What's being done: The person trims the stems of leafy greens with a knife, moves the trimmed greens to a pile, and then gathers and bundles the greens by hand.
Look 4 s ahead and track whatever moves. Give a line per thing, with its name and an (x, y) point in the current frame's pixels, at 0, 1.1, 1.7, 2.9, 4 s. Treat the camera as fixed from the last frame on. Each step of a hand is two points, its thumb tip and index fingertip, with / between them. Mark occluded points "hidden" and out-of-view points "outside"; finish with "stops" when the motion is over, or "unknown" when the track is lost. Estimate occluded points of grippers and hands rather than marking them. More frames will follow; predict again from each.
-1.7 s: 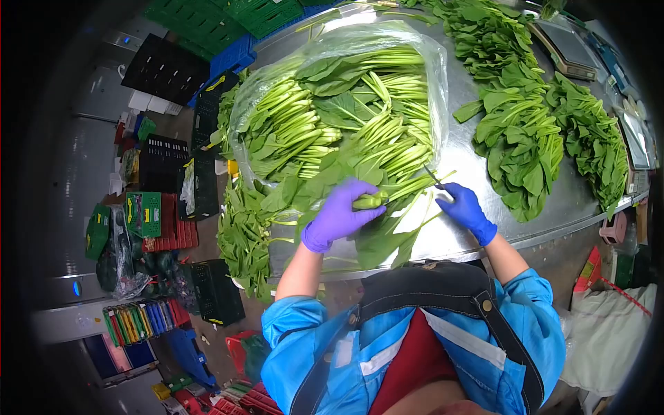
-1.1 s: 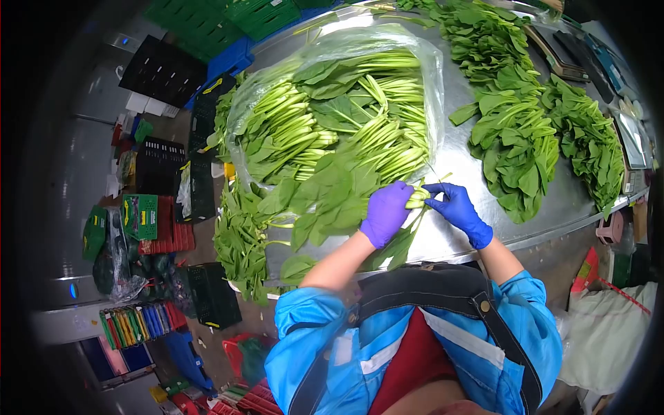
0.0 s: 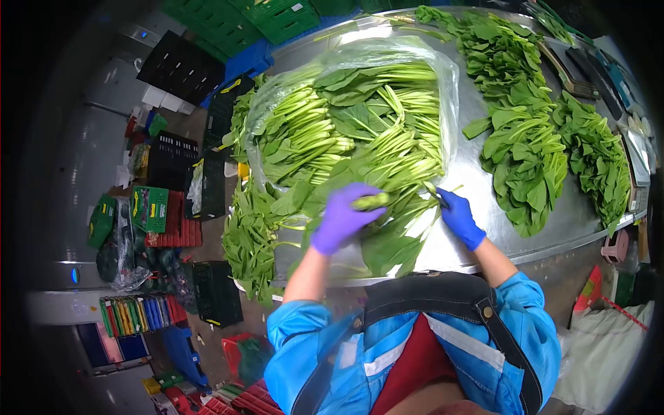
curved knife with wooden handle: (441, 201) (428, 156) (434, 171) (418, 198) (465, 185)
bunch of leafy greens: (330, 205) (321, 228) (352, 201) (357, 213) (343, 212)
left hand: (383, 212)/(379, 195) (336, 216)/(334, 203) (409, 196)/(408, 178) (402, 216)/(404, 200) (267, 201)/(266, 183)
right hand: (444, 205)/(436, 188) (437, 171)/(434, 153) (436, 175)/(428, 153) (411, 208)/(397, 183) (454, 196)/(447, 188)

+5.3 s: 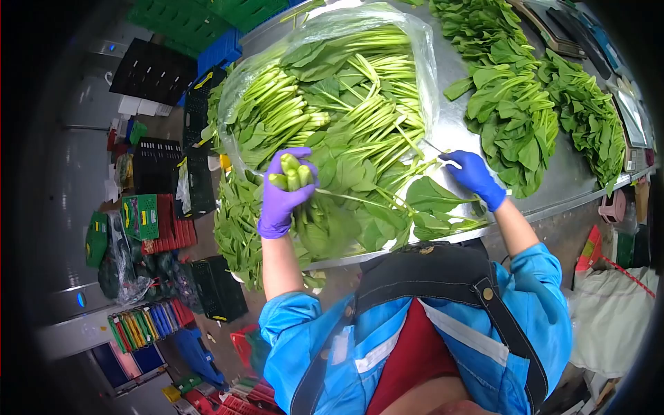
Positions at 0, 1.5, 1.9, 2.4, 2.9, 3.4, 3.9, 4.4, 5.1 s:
curved knife with wooden handle: (444, 155) (442, 161) (425, 132) (433, 118) (543, 99) (535, 88) (429, 146) (418, 174) (420, 164)
bunch of leafy greens: (311, 205) (373, 208) (364, 178) (410, 146) (513, 134) (518, 120) (518, 128) stops
bunch of leafy greens: hidden hidden hidden hidden hidden hidden (374, 177) (380, 213) (383, 210)
left hand: (316, 187)/(307, 152) (388, 215)/(403, 169) (350, 142)/(360, 111) (401, 91)/(406, 85) (442, 103)/(429, 84) (370, 145)/(367, 133) (380, 173)/(376, 160) (394, 188)/(401, 184) (403, 200)/(386, 155)
right hand: (448, 167)/(442, 156) (428, 175)/(419, 167) (403, 150)/(395, 115) (416, 128)/(408, 104) (521, 102)/(514, 99) (527, 91)/(541, 81) (424, 150)/(420, 135) (416, 176)/(405, 161) (401, 190)/(396, 182)

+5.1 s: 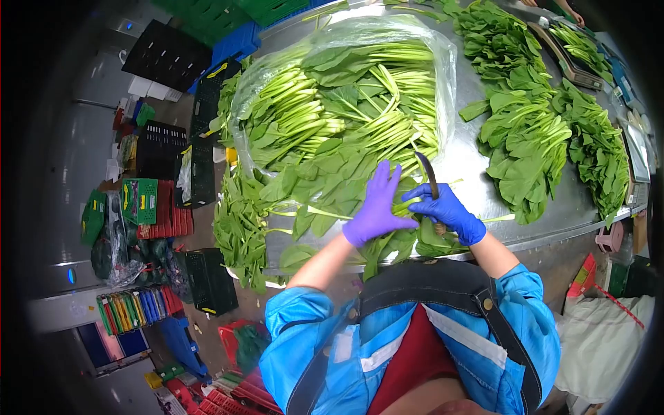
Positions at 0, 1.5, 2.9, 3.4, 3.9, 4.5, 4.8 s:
curved knife with wooden handle: (433, 185) (437, 148) (420, 185) (425, 147) (448, 149) (448, 135) (451, 149)
bunch of leafy greens: (392, 226) (378, 189) (376, 219) (365, 201) (324, 223) (307, 211) (333, 161)
left hand: (412, 218)/(401, 172) (401, 193)/(401, 170) (395, 214)/(392, 207) (393, 195)/(394, 177) (329, 232)/(329, 210) (329, 209)/(329, 199) (370, 146)/(373, 129)
right hand: (412, 209)/(408, 199) (413, 149)/(408, 162) (405, 206)/(407, 204) (412, 155)/(411, 149) (442, 151)/(443, 137) (442, 145)/(444, 135) (444, 150)/(447, 137)

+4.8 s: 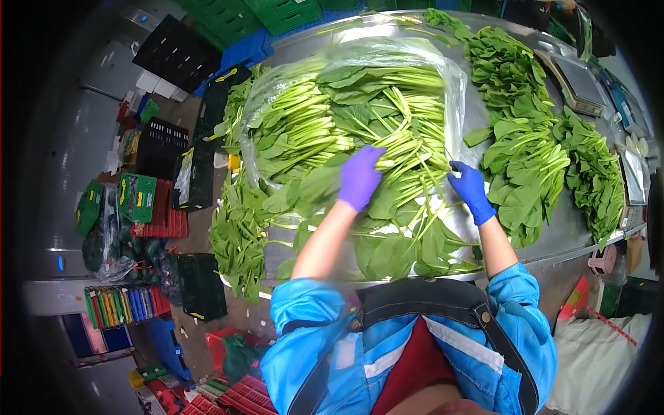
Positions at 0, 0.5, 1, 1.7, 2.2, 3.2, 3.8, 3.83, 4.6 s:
curved knife with wooden handle: (454, 173) (444, 185) (442, 210) (438, 151) (428, 152) (414, 145) (408, 181) (407, 184) (426, 196)
bunch of leafy greens: (342, 178) (358, 181) (376, 236) (373, 218) (363, 180) (330, 172) (361, 200) (360, 201) (377, 233)
left hand: (380, 167)/(384, 151) (409, 176)/(407, 163) (396, 238)/(387, 230) (398, 205)/(397, 190) (407, 164)/(402, 152) (376, 156)/(367, 141) (394, 199)/(392, 182) (391, 203)/(391, 185) (402, 227)/(392, 213)
right hand: (448, 175)/(451, 162) (437, 186)/(434, 173) (423, 223)/(419, 211) (418, 157)/(417, 153) (418, 154)/(416, 147) (410, 150)/(407, 138) (408, 180)/(396, 159) (408, 184)/(395, 163) (401, 204)/(400, 210)

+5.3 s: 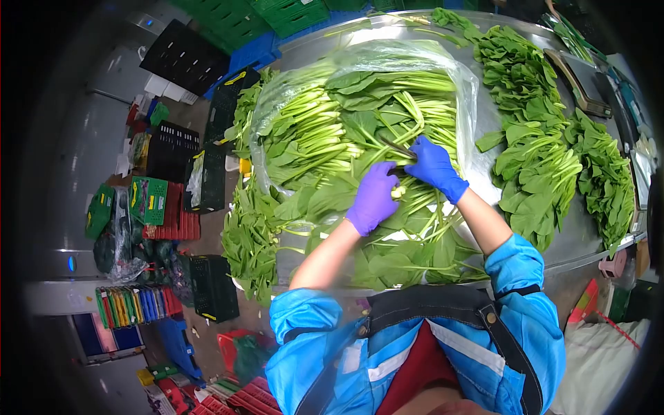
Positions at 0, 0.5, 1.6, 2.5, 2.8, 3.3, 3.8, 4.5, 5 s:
curved knife with wooden handle: (403, 150) (448, 191) (423, 223) (428, 105) (450, 155) (435, 211) (442, 203) (461, 188) (431, 211)
bunch of leafy greens: (358, 205) (377, 227) (333, 242) (339, 208) (325, 224) (391, 254) (388, 258) (369, 237) (368, 216)
left hand: (396, 197)/(397, 185) (402, 220)/(401, 204) (288, 206)/(289, 187) (291, 183)/(285, 162) (343, 219)/(340, 198) (411, 252)/(417, 217) (402, 262)/(406, 244) (344, 213)/(355, 185) (321, 177)/(326, 165)
right hand: (407, 168)/(413, 156) (442, 196)/(434, 179) (426, 230)/(423, 211) (414, 117)/(420, 113) (428, 167)/(427, 151) (439, 215)/(429, 185) (428, 220)/(419, 193) (438, 189)/(425, 180) (422, 220)/(421, 196)

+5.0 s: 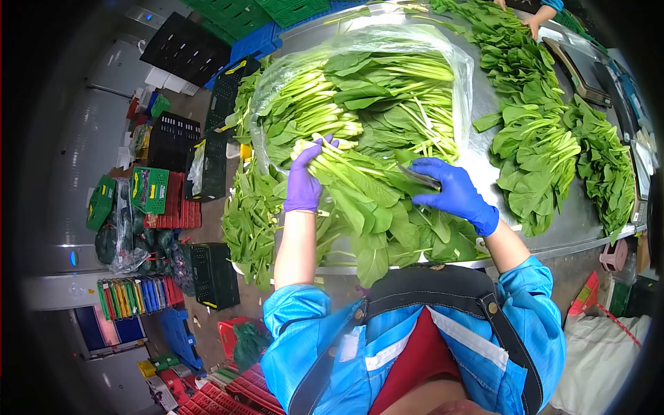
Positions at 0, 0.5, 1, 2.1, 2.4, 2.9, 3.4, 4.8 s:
curved knife with wooden handle: (425, 181) (463, 161) (433, 194) (517, 164) (502, 191) (483, 149) (533, 164) (471, 206)
bunch of leafy greens: (363, 187) (370, 186) (361, 177) (351, 233) (354, 212) (473, 180) (543, 160) (531, 152)
left hand: (317, 148)/(322, 138) (318, 148)/(326, 138) (306, 145)/(312, 137) (350, 235)/(353, 219) (331, 174)/(343, 152) (464, 125)/(462, 109) (464, 212)/(466, 186) (404, 150)/(408, 137)
right hand: (417, 189)/(415, 165) (438, 166)/(439, 173) (422, 214)/(419, 187) (506, 154)/(503, 154) (496, 204)/(496, 190) (458, 182)/(460, 153) (533, 135)/(545, 137) (470, 217)/(463, 207)

